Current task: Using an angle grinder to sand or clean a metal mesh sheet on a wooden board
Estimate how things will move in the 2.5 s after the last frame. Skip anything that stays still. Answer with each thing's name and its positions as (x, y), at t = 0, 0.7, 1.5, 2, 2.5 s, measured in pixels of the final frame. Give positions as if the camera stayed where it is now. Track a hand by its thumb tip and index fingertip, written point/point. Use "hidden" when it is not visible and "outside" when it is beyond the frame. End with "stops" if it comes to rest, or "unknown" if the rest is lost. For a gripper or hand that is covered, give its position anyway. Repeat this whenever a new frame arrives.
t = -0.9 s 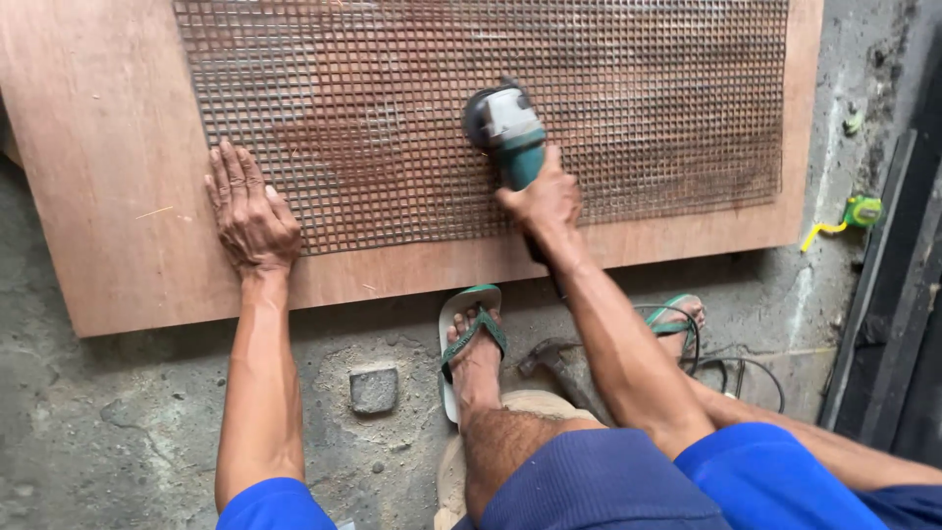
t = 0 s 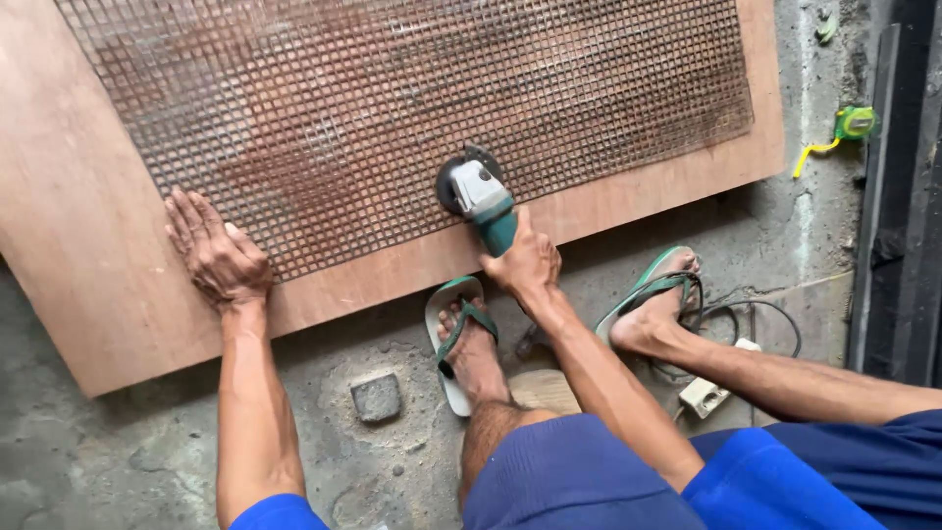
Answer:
teal and black angle grinder: (495, 224) (788, 176) (874, 190) outside outside
left hand: (235, 229)/(193, 192) (330, 265)/(280, 239) (781, 259)/(730, 255) (922, 282)/(821, 247) outside/(916, 224)
right hand: (492, 254)/(518, 218) (761, 182)/(777, 189) (864, 173)/(838, 165) outside outside

